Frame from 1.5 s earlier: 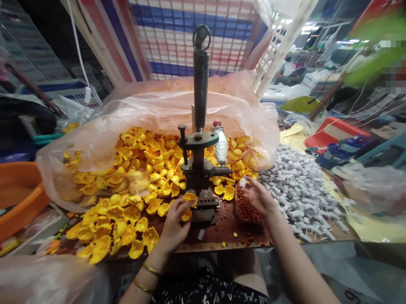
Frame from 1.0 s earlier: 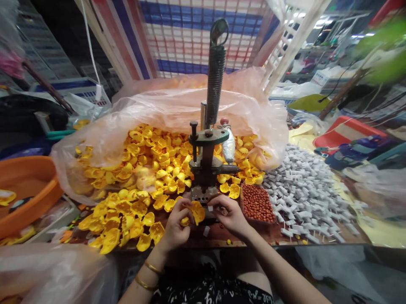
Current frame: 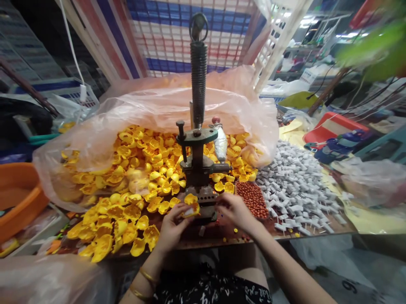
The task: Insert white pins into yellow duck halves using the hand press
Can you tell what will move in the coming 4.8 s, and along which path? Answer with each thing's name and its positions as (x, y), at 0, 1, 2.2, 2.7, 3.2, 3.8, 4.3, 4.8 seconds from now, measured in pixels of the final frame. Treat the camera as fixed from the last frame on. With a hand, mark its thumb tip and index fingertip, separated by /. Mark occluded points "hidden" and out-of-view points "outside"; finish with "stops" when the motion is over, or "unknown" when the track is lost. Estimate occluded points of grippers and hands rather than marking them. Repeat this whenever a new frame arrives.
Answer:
yellow duck half: (191, 205) (188, 199) (190, 193) (194, 196) hidden hidden hidden hidden
yellow duck half: hidden hidden hidden hidden (172, 211) (171, 205) (190, 205) (186, 201)
white block with pin: (188, 212) (185, 204) (190, 196) hidden hidden hidden hidden hidden
white block with pin: hidden hidden hidden hidden hidden (271, 177) (198, 202) (185, 208)
left hand: (194, 218)/(193, 207) (189, 203)/(189, 197) (193, 198)/(194, 193) (197, 197)/(198, 197) unknown
right hand: (219, 205)/(216, 202) (197, 206)/(195, 208) (207, 186)/(208, 190) unknown

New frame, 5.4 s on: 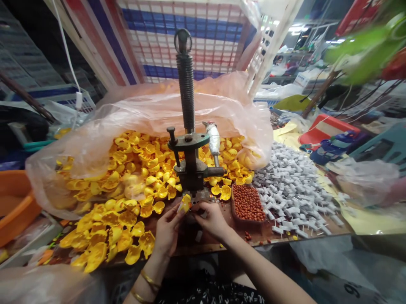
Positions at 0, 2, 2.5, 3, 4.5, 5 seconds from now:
hand press lever with wrapped handle: (214, 138) (236, 128) (213, 142) stops
yellow duck half: (186, 203) (188, 198) (177, 221) (169, 271) hidden hidden
white block with pin: (182, 209) (189, 199) hidden hidden hidden hidden
left hand: (185, 209)/(183, 202) (193, 201)/(195, 200) (178, 221)/(184, 218) (170, 270)/(172, 271) unknown
right hand: (195, 213)/(190, 213) (230, 126)/(222, 135) (213, 207)/(210, 200) (174, 277)/(176, 267) (281, 186)/(282, 185) (277, 184)/(283, 183)

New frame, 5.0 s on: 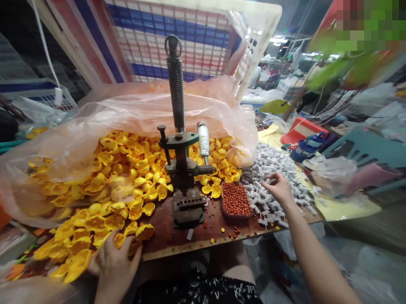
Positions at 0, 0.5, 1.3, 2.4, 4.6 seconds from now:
yellow duck half: (124, 236) (178, 224) (177, 233) (171, 209) hidden
white block with pin: (266, 181) (202, 218) hidden (170, 210) hidden
left hand: (137, 244)/(134, 240) (176, 225)/(172, 226) (178, 226)/(177, 234) (171, 216)/(170, 212) (122, 218)/(118, 206)
right hand: (261, 182)/(267, 180) (198, 223)/(197, 210) (185, 233)/(180, 220) (232, 204)/(231, 208) (252, 176)/(251, 177)

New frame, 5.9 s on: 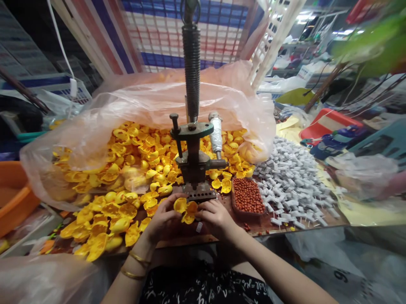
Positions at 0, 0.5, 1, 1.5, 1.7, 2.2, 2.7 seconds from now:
yellow duck half: (186, 209) (191, 208) (181, 201) (183, 199) stops
white block with pin: hidden (197, 214) (178, 210) (179, 205) hidden hidden hidden
left hand: (183, 215)/(187, 196) (194, 217)/(186, 192) (178, 208)/(173, 205) (184, 206)/(181, 201) stops
right hand: (200, 214)/(194, 215) (199, 221)/(192, 214) (239, 190)/(238, 193) (209, 198)/(209, 198) (189, 207)/(189, 208) stops

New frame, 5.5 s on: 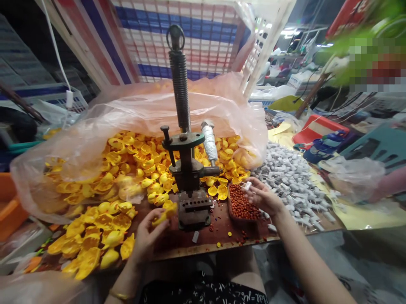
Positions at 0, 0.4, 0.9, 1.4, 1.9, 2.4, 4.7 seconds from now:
yellow duck half: (165, 213) (186, 228) (185, 232) (181, 239) (182, 214) (172, 205) hidden
white block with pin: (247, 186) hidden hidden hidden (185, 226) (169, 211) hidden
left hand: (169, 219)/(163, 217) (180, 242)/(178, 240) (179, 247)/(179, 245) (184, 246)/(174, 245) (183, 229)/(187, 220) (174, 211)/(173, 207) (144, 222)/(139, 212)

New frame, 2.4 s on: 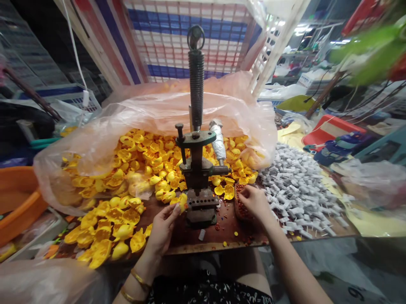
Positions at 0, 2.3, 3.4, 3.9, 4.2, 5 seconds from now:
yellow duck half: (170, 211) (170, 211) (191, 210) (191, 207) (192, 203) (184, 204)
left hand: (182, 207)/(181, 204) (153, 217)/(148, 207) (184, 225)/(190, 210) (186, 221)/(186, 209) (188, 219)/(191, 207) (186, 210)/(185, 204)
right hand: (237, 196)/(238, 199) (278, 178)/(281, 171) (200, 219)/(194, 224) (196, 223)/(189, 224) (198, 223)/(186, 216) (246, 192)/(249, 196)

